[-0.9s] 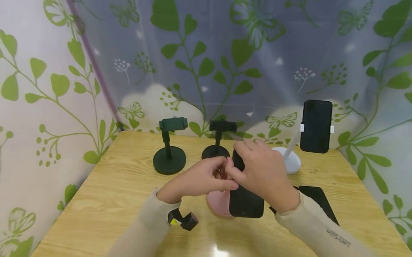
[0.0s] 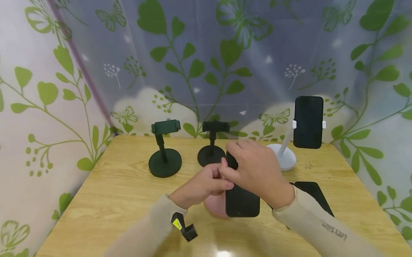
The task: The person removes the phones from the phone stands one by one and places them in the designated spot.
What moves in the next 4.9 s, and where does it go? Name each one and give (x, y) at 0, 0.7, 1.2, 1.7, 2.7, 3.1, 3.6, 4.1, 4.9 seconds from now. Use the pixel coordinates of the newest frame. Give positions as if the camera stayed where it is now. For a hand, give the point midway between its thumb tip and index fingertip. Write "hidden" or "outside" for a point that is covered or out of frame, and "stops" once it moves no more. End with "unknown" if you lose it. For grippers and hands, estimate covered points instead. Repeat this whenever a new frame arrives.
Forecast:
black smartphone: (243, 185) (244, 187) (244, 189) (245, 191) (243, 189) (242, 183) (258, 191) (288, 223) (271, 206)
pink phone stand: (220, 197) (220, 199) (220, 200) (220, 200) (221, 199) (222, 197) (227, 193) stops
left hand: (227, 182) (226, 180) (225, 181) (224, 182) (227, 174) (231, 175) (233, 177) stops
right hand: (230, 158) (231, 160) (230, 160) (230, 161) (229, 155) (234, 148) (267, 157) (293, 192) (255, 176)

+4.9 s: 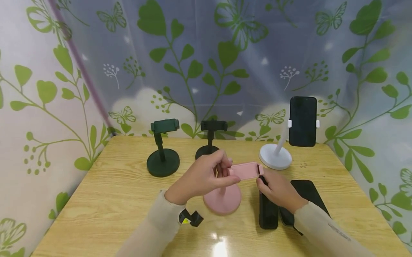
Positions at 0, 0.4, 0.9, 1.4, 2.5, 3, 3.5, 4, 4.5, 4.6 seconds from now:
right hand: (252, 175) (243, 176) (245, 186) (247, 187) (251, 181) (269, 165) (259, 173) (251, 158) (248, 161) (248, 160)

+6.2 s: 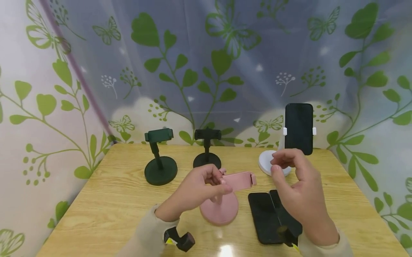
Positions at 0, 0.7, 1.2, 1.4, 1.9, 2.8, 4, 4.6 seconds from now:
pink phone stand: (223, 196) (243, 171) (245, 155) (245, 156) (246, 157) (243, 156) stops
left hand: (226, 183) (239, 143) (241, 137) (241, 138) (243, 135) (211, 162) (209, 164) (212, 165)
right hand: (270, 160) (286, 157) (288, 158) (286, 159) (278, 163) (256, 166) (302, 133) (297, 137)

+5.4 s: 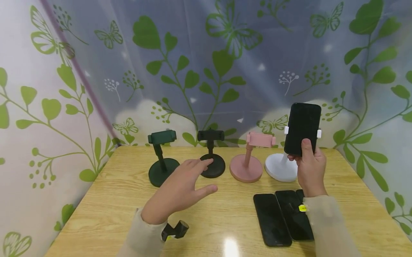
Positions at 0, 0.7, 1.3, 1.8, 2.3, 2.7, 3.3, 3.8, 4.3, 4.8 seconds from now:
black smartphone: (303, 130) (315, 125) (275, 141) (219, 174) (226, 195) (227, 195) (231, 198) (230, 193) stops
white phone stand: (285, 155) (292, 155) (259, 173) (222, 206) (210, 220) (209, 220) (212, 222) (210, 217) (207, 216) (207, 215)
left hand: (215, 171) (216, 171) (222, 176) (215, 188) (215, 205) (207, 209) (209, 209) (221, 198) (212, 175) (211, 175)
right hand: (296, 137) (307, 135) (280, 153) (228, 177) (243, 217) (241, 186) (248, 193) (244, 191) (249, 173) (246, 175)

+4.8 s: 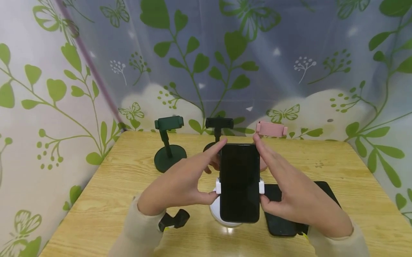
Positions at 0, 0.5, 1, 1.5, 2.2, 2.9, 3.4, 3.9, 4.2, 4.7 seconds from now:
black smartphone: (239, 183) (241, 191) (240, 190) (239, 195) (241, 196) (243, 196) (242, 196) (243, 196) (243, 198) (245, 201)
left hand: (221, 165) (221, 168) (219, 183) (223, 183) (228, 185) stops
right hand: (258, 167) (257, 170) (255, 161) (222, 161) (224, 164) (227, 162) (229, 161) (229, 163) (230, 164) (232, 166)

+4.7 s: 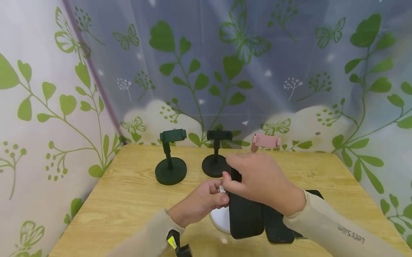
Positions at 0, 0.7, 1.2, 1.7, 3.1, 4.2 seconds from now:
black smartphone: (245, 203) (246, 205) (247, 209) (248, 203) (322, 203) (363, 217)
white phone stand: (222, 212) (223, 210) (226, 208) (228, 203) (236, 197) (237, 197)
left hand: (229, 190) (230, 190) (230, 188) (233, 182) (236, 183) (236, 185)
right hand: (233, 172) (235, 174) (236, 174) (238, 173) (311, 183) (346, 195)

